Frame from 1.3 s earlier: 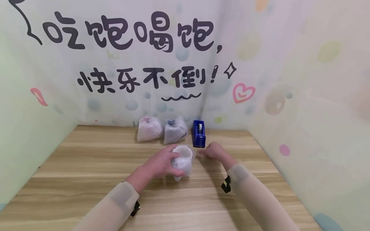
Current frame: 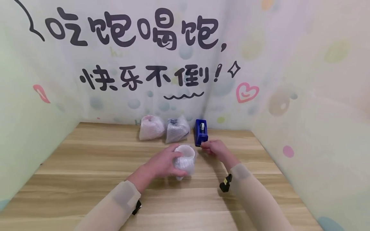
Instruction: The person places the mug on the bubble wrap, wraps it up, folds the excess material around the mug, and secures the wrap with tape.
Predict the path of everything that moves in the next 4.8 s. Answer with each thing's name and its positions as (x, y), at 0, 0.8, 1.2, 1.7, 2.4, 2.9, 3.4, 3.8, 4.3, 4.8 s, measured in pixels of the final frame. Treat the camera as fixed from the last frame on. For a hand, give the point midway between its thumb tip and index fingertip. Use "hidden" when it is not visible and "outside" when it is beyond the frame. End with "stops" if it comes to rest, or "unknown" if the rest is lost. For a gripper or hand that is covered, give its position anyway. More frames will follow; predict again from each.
strip of clear tape: (201, 142) (193, 141) (186, 144) (186, 145) (184, 146) (184, 145) hidden hidden hidden hidden
left hand: (185, 165) (184, 161) (184, 162) (186, 158) (186, 160) (187, 160) (186, 160) (187, 160) (188, 162) (183, 150)
right hand: (201, 144) (194, 142) (184, 138) (182, 138) (182, 141) (183, 142) (181, 146) (181, 146) (181, 145) (189, 139)

